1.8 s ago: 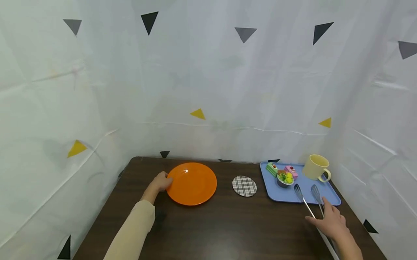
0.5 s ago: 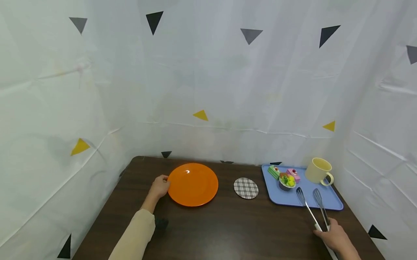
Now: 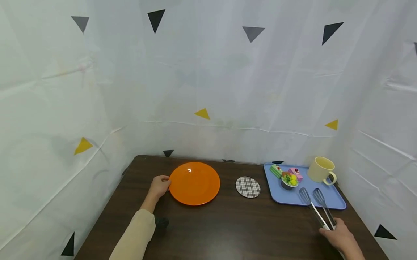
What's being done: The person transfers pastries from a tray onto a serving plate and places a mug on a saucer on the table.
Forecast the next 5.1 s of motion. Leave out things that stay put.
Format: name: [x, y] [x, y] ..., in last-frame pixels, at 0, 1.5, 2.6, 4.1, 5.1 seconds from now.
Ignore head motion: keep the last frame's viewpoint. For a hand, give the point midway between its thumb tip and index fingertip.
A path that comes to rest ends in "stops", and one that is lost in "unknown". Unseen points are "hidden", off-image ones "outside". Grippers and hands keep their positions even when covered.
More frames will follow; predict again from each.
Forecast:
metal tongs: hidden [310, 204] [304, 201] [298, 196] [273, 188]
round fruit tart: [289, 181] [289, 181] [291, 179] [281, 174] [258, 167]

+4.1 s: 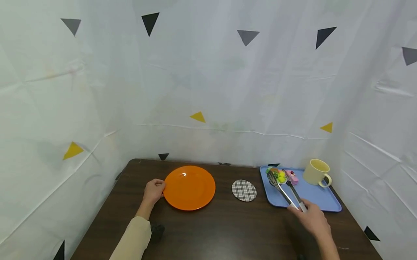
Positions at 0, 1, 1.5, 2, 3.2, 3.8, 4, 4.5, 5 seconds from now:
metal tongs: [294, 199] [269, 191] [253, 189] [237, 187] [204, 182] [202, 186] [203, 186] [202, 188] [205, 190]
round fruit tart: [278, 176] [254, 170] [238, 168] [222, 167] [190, 166] [187, 171] stops
right hand: [292, 199] [267, 191] [252, 188] [237, 186] [206, 183] [203, 184] [204, 185] [204, 187] [208, 189]

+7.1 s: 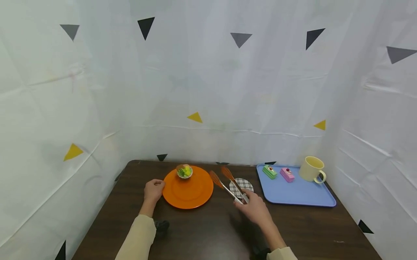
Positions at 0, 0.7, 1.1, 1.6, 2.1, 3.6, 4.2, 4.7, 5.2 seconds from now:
metal tongs: [237, 193] [250, 194] [262, 193] [274, 192] [284, 189] [283, 192] [284, 193] [285, 192] [286, 188]
right hand: [238, 193] [250, 194] [260, 193] [274, 191] [283, 189] [283, 193] [283, 193] [284, 193] [284, 189]

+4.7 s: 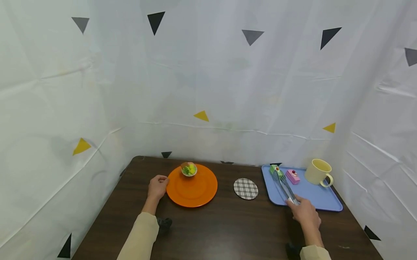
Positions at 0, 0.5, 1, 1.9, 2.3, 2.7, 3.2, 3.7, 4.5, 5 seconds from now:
metal tongs: [290, 194] [292, 191] [283, 189] [253, 186] [239, 188] [224, 192] [210, 197] [205, 198] stops
green cake slice: [276, 170] [277, 165] [268, 161] [236, 157] [220, 160] [203, 165] [188, 174] [183, 177] [181, 180] [180, 181]
right hand: [289, 195] [290, 191] [281, 187] [252, 185] [239, 187] [225, 191] [213, 196] [207, 197] stops

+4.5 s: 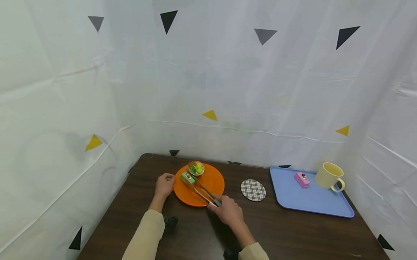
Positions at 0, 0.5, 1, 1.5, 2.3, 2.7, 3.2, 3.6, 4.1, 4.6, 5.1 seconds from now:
metal tongs: [208, 198] [210, 199] [215, 200] [225, 202] [240, 203] [253, 200] [269, 199] [279, 202] [292, 204] [307, 203] [317, 204]
right hand: [211, 197] [213, 199] [218, 201] [226, 201] [241, 201] [253, 199] [268, 198] [278, 198] [293, 202] [306, 203] [315, 204]

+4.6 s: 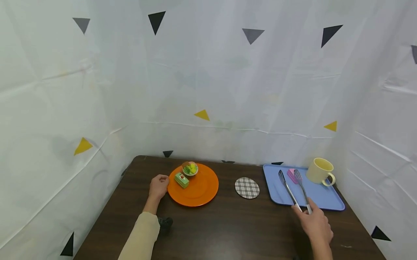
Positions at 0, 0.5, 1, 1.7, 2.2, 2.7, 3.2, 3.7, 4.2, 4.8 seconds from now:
metal tongs: [300, 199] [309, 199] [308, 200] [306, 199] [305, 199] [305, 199] [305, 199] [299, 197] [283, 194] [259, 193]
pink cake slice: [294, 176] [294, 176] [294, 176] [294, 175] [293, 174] [293, 174] [291, 173] [284, 169] [266, 164] [241, 164]
right hand: [299, 198] [307, 199] [307, 200] [304, 200] [304, 201] [304, 202] [304, 202] [298, 199] [282, 193] [259, 192]

